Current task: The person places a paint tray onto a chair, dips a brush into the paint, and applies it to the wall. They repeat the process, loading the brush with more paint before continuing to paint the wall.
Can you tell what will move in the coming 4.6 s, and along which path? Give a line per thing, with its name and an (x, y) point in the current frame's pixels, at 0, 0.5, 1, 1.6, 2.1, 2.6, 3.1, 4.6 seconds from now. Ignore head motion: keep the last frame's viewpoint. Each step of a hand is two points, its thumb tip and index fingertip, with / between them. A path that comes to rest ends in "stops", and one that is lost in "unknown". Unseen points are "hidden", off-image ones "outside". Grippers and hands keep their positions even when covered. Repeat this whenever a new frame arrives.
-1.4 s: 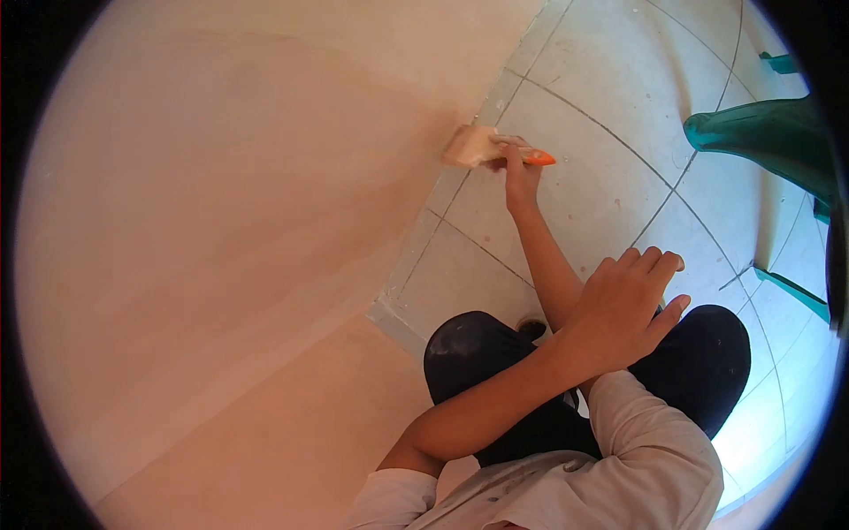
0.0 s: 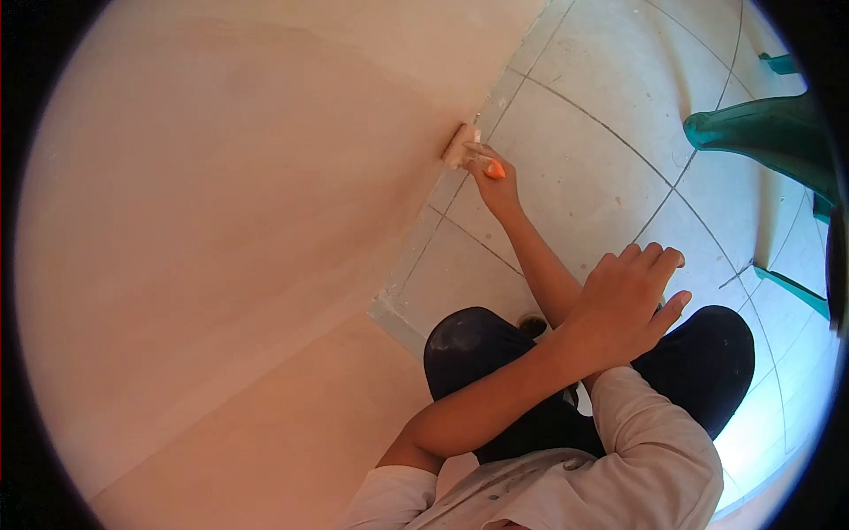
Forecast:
paintbrush with orange handle: (475, 154) (474, 165) (476, 167) (459, 181) (448, 176) (444, 168) (464, 178) (517, 156)
left hand: (682, 300)/(673, 265) (677, 292)/(668, 258) (676, 286)/(668, 257) (683, 288)/(674, 257) (682, 291)/(674, 258) (686, 294)/(678, 264) (686, 294)/(680, 264) (660, 215)/(666, 208)
right hand: (471, 162)/(467, 151) (466, 174)/(466, 162) (467, 173)/(468, 161) (454, 183)/(451, 172) (445, 186)/(439, 176) (441, 178)/(436, 167) (455, 185)/(451, 175) (519, 148)/(511, 152)

